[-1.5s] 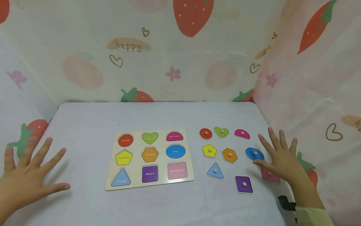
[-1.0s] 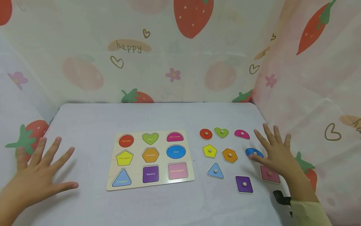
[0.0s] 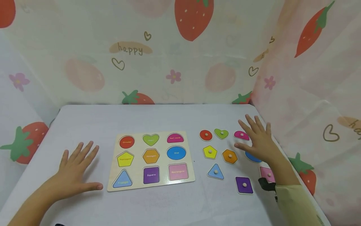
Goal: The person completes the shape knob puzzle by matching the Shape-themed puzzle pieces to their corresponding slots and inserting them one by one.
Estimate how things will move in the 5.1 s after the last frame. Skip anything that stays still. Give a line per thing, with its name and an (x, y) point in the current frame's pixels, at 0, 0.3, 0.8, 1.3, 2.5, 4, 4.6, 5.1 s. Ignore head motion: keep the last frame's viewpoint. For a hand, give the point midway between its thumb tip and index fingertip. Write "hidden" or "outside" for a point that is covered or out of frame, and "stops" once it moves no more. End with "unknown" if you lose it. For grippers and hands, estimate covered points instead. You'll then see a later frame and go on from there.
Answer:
red circle puzzle piece: (206, 135) (206, 135) (206, 135) (206, 135) (206, 135) (195, 122) (168, 116) (143, 123)
left hand: (105, 162) (110, 165) (114, 168) (116, 170) stops

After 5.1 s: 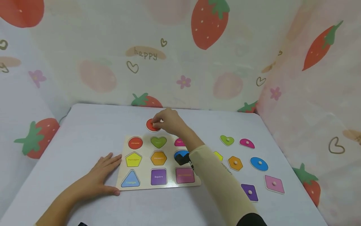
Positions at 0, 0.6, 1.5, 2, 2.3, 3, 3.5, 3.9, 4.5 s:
red circle puzzle piece: (153, 125) (137, 138) (135, 143) stops
right hand: (153, 124) (137, 135) (135, 140) (135, 140) (136, 138) (165, 124) (198, 121) (217, 126) (221, 132)

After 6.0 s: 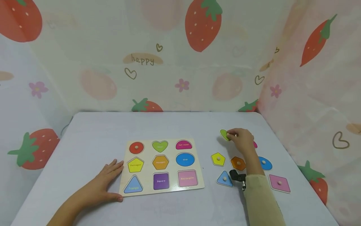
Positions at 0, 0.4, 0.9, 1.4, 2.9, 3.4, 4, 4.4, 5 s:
green heart puzzle piece: (227, 135) (220, 131) (197, 131) (172, 134) (159, 146) stops
right hand: (222, 132) (216, 129) (194, 128) (171, 132) (158, 143) (159, 142) (174, 135) (202, 129) (238, 126)

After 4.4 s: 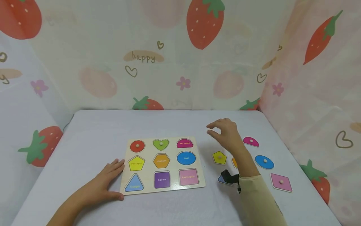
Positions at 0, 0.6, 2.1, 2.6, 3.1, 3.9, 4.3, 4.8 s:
magenta semicircle puzzle piece: (251, 141) (251, 141) (251, 140) (251, 134) (240, 127) (198, 130) (186, 137) (185, 143)
right hand: (203, 128) (240, 124) (244, 138) (245, 132) (234, 126) (195, 129) (183, 134) (181, 139)

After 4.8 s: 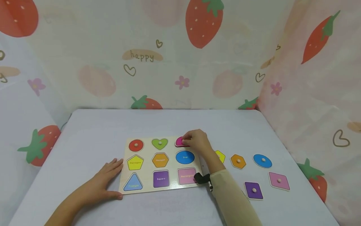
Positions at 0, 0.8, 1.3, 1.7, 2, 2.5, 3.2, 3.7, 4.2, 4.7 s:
yellow pentagon puzzle piece: (220, 157) (220, 157) (220, 157) (220, 157) (220, 157) (220, 157) (220, 158) (220, 158) (220, 158) (212, 152)
right hand: (180, 138) (180, 139) (181, 138) (192, 138) (206, 142) (212, 148) (213, 152) (213, 153) (214, 153) (206, 148)

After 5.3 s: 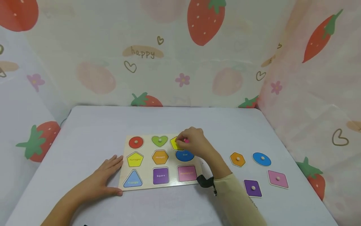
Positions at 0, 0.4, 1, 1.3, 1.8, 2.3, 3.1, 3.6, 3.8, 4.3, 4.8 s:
yellow pentagon puzzle piece: (178, 144) (154, 148) (136, 157) stops
right hand: (175, 140) (153, 144) (137, 152) (135, 153) (134, 153) (135, 154) (134, 153) (162, 142) (178, 139) (209, 138) (222, 141)

